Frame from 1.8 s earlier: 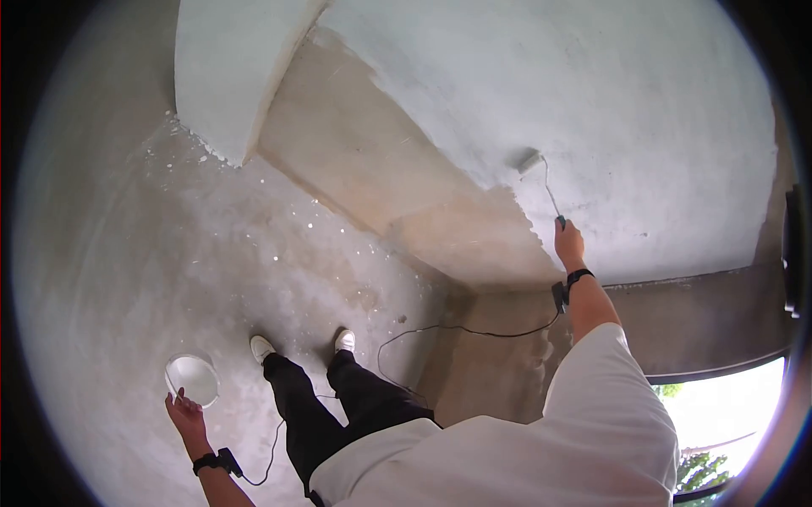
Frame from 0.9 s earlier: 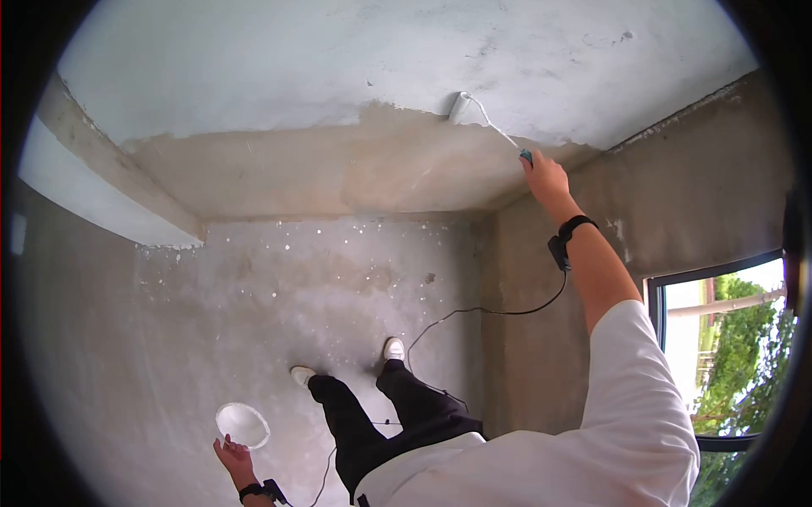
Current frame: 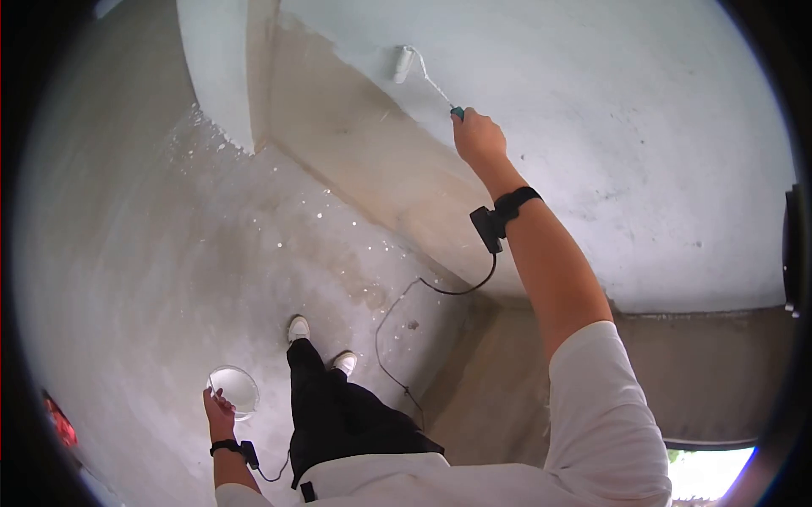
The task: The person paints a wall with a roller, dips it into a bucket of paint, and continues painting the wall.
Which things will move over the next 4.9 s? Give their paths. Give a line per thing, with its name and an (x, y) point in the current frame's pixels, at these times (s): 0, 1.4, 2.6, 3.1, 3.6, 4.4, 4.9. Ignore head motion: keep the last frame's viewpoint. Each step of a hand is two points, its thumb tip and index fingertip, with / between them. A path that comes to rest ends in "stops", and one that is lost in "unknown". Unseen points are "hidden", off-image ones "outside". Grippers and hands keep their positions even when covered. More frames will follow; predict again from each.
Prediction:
white paint roller with blue handle: (426, 77) (540, 213) (569, 393) (538, 413) (527, 409) (539, 411) (546, 415)
small white paint bucket: (232, 393) (235, 365) (488, 404) (541, 415) (555, 418) (569, 423) (578, 431)
left hand: (207, 386)/(219, 389) (206, 358)/(217, 364) (493, 385)/(487, 382) (560, 386)/(543, 393) (579, 394)/(558, 397) (598, 403)/(573, 402) (608, 415)/(580, 411)
right hand: (458, 119)/(470, 128) (554, 253)/(561, 258) (568, 433)/(564, 428) (545, 435)/(543, 430) (533, 432)/(529, 424) (537, 442)/(538, 430) (544, 442)/(544, 439)

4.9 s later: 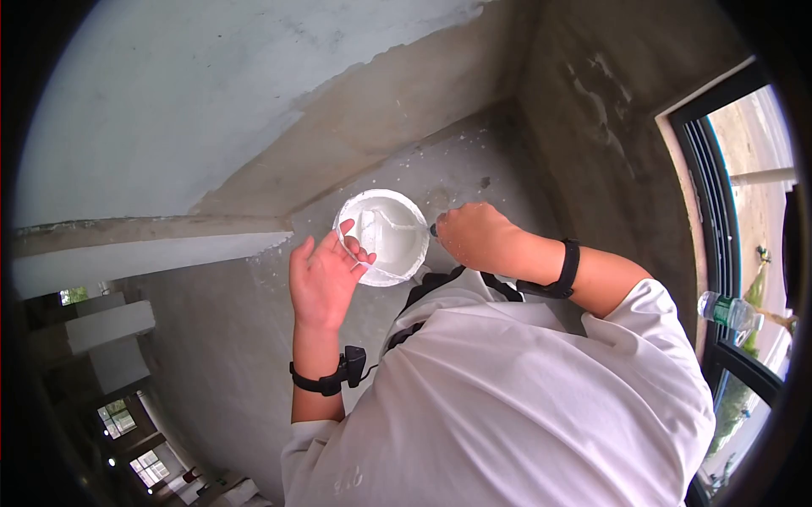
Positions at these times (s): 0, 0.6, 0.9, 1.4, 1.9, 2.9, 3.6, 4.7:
white paint roller with blue handle: (401, 227) (417, 229) (410, 229) (426, 218) (425, 211) (349, 208) (394, 168) (369, 142)
small white paint bucket: (382, 237) (376, 239) (381, 234) (375, 224) (374, 209) (292, 191) (348, 192) (308, 293)
left hand: (305, 235)/(353, 224) (293, 241)/(341, 225) (292, 238)/(336, 221) (293, 220)/(339, 207) (300, 189)/(342, 191) (264, 179)/(285, 179) (301, 190)/(322, 191) (273, 294)/(286, 297)
right hand: (458, 243)/(464, 236) (479, 246)/(484, 242) (475, 247)/(471, 238) (490, 234)/(492, 219) (479, 238)/(481, 222) (370, 246)/(381, 236) (389, 210)/(391, 214) (353, 176)/(348, 186)

